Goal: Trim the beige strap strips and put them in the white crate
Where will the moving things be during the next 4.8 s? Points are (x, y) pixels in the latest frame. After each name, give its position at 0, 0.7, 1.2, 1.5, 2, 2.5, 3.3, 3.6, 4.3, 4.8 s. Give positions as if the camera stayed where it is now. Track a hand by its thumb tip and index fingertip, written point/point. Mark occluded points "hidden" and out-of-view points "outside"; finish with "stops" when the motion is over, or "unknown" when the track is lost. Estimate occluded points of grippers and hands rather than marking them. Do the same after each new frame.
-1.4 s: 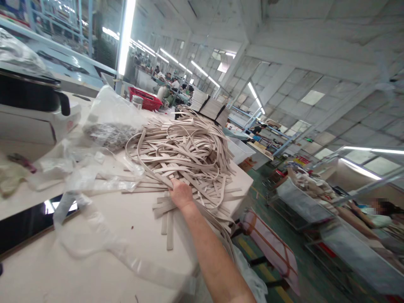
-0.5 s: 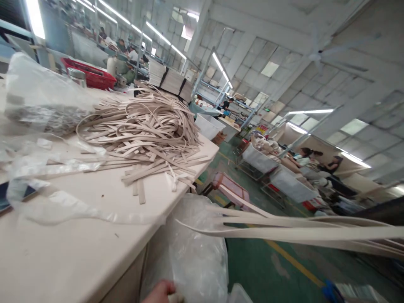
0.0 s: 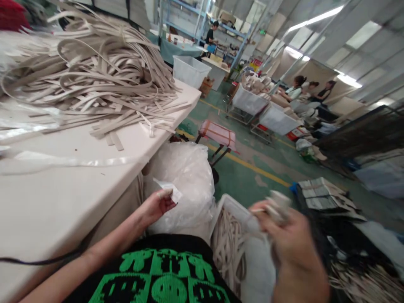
bunch of beige strap strips: hidden (197, 199) (196, 204) (192, 201) (189, 199) (189, 218) (190, 213) (186, 202) (183, 204) (188, 213)
clear plastic sleeve: (169, 190) (181, 205) (171, 183) (172, 188) (172, 188) (169, 185) (161, 178) (165, 173) (167, 183) (159, 182)
left hand: (174, 193)/(172, 195) (187, 209)/(187, 210) (177, 185)/(177, 187) (176, 188)/(174, 191) (179, 191)/(178, 194) (173, 183)/(172, 186) (170, 184)/(172, 186) (175, 188)/(179, 191) (179, 196)/(182, 200) (172, 189)/(175, 190)

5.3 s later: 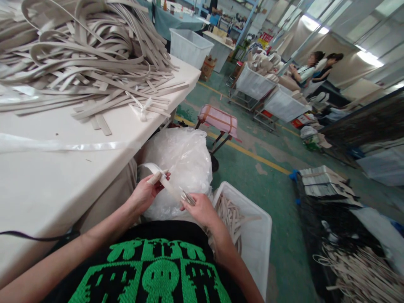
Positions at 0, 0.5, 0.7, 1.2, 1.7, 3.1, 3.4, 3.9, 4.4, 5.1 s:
bunch of beige strap strips: (187, 199) (188, 195) (198, 190) (199, 195) (214, 208) (206, 193) (260, 227) (288, 253) (235, 213) (177, 189)
clear plastic sleeve: (155, 171) (160, 177) (160, 179) (164, 189) (178, 224) (196, 197) (227, 213) (266, 241) hidden hidden
left hand: (162, 172)/(167, 172) (173, 182)/(175, 186) (172, 185)/(173, 189) (165, 180)/(173, 188) (169, 178)/(172, 175) (196, 201)/(193, 204) (193, 213)/(196, 202) (182, 192)/(183, 180) (193, 203)/(194, 195) (165, 173)/(166, 177)
right hand: (184, 203)/(183, 209) (182, 197)/(183, 205) (182, 184)/(177, 185) (185, 197)/(181, 198) (201, 208)/(202, 212) (203, 190)/(205, 199) (269, 217)/(265, 222) (299, 242)/(298, 245) (224, 215)/(227, 193) (167, 182)/(164, 191)

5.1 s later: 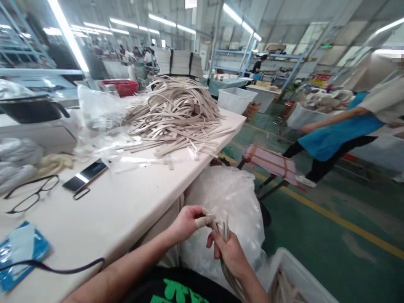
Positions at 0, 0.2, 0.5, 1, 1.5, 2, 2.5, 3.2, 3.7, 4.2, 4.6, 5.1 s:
bunch of beige strap strips: (222, 240) (218, 239) (220, 243) (237, 241) (196, 210) (204, 214) (214, 250) (212, 248) (217, 249) (221, 242) (226, 252) (227, 257)
clear plastic sleeve: (148, 161) (148, 161) (140, 161) (144, 170) (140, 186) (165, 181) (189, 205) (190, 207) (197, 209) (206, 212) (208, 200) (209, 194)
left hand: (213, 217)/(212, 222) (198, 204)/(197, 206) (168, 163)/(168, 158) (174, 182)/(177, 184) (173, 200)/(176, 200) (194, 226)/(192, 227) (186, 201)/(185, 205) (194, 206)/(195, 208) (201, 210)/(200, 206) (207, 221)/(205, 226) (210, 224)/(210, 231) (207, 217)/(205, 218)
right hand: (213, 228)/(207, 238) (207, 229)/(202, 238) (208, 232)/(203, 243) (222, 218)/(215, 221) (186, 212)/(184, 216) (191, 206)/(188, 211) (205, 245)/(203, 257) (211, 251)/(208, 254) (210, 247)/(209, 255) (211, 241)/(208, 250) (215, 245)/(211, 258) (216, 249)/(210, 257)

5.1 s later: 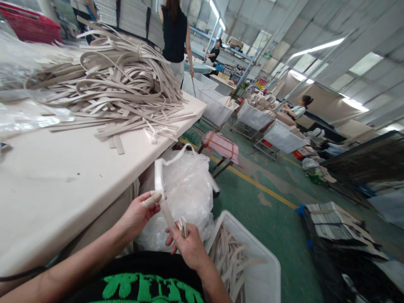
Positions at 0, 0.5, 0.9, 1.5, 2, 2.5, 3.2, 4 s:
bunch of beige strap strips: (181, 227) (181, 225) (178, 232) (177, 229) (178, 230) (175, 231) (185, 234) (176, 211)
clear plastic sleeve: (160, 173) (165, 192) (157, 178) (156, 175) (152, 187) (150, 190) (161, 198) (165, 185)
left hand: (163, 198)/(162, 199) (173, 217)/(175, 226) (161, 182)/(165, 187) (164, 182)/(165, 190) (162, 195)/(165, 201) (162, 196)/(164, 202) (160, 193)/(166, 193) (173, 200)/(174, 206)
right hand: (171, 224)/(166, 232) (173, 222)/(170, 235) (168, 228)/(165, 239) (169, 224)/(166, 236) (168, 224)/(166, 238) (167, 227)/(165, 238) (175, 232)/(173, 243) (169, 210)/(167, 220)

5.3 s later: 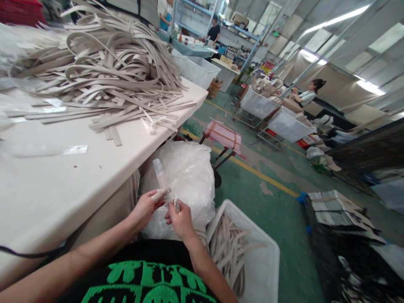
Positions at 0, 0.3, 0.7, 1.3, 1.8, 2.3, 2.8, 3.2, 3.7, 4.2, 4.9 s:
bunch of beige strap strips: (177, 206) (177, 206) (177, 207) (191, 192) (199, 195) (245, 201) (350, 261) (232, 285) (205, 219) (160, 197) (161, 204)
clear plastic sleeve: (162, 177) (163, 184) (169, 195) (178, 210) (191, 207) (228, 208) (293, 235) hidden hidden hidden hidden
clear plastic sleeve: (49, 150) (49, 150) (49, 150) (49, 150) (49, 150) (49, 150) (49, 150) (49, 150) (49, 150) (49, 150) (39, 145)
left hand: (167, 189)/(167, 193) (168, 189)/(168, 191) (167, 187)/(167, 189) (178, 190)/(176, 191) (194, 211)/(192, 213) (195, 221)/(196, 213) (184, 202)/(184, 198) (180, 201)/(181, 198) (188, 215)/(190, 206) (159, 193)/(159, 195) (70, 148)/(67, 143)
right hand: (168, 201)/(167, 210) (168, 202)/(167, 210) (170, 203)/(169, 211) (184, 187)/(181, 193) (191, 188)/(199, 200) (243, 187)/(245, 195) (363, 247)/(349, 241) (235, 287)/(235, 292) (190, 229)/(192, 201) (150, 207)/(150, 209) (153, 207)/(150, 215)

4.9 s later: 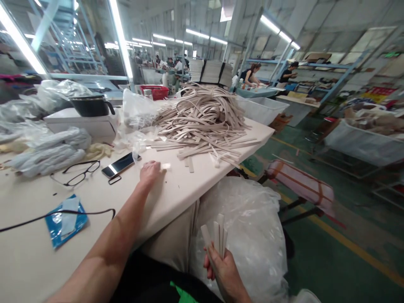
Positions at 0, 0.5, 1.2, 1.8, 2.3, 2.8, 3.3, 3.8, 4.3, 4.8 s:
bunch of beige strap strips: (217, 244) (229, 239) (244, 238) (244, 238) (232, 256) (229, 245) (237, 257) (241, 260) (239, 268) (231, 277)
clear plastic sleeve: (155, 166) (172, 180) (187, 207) (222, 235) (218, 211) (220, 214) (221, 216) (227, 212) (228, 221) (218, 217)
left hand: (164, 169)/(162, 165) (206, 217)/(213, 222) (213, 240)/(213, 243) (225, 245)/(226, 251) (216, 218)/(220, 220) unknown
right hand: (209, 244)/(203, 252) (224, 231)/(215, 238) (226, 229)/(227, 223) (234, 230)/(231, 227) (220, 257)/(217, 264) (217, 246)/(214, 253) (230, 258)/(226, 268) (232, 257)/(224, 266) (233, 261)/(224, 272) (224, 279)/(216, 291)

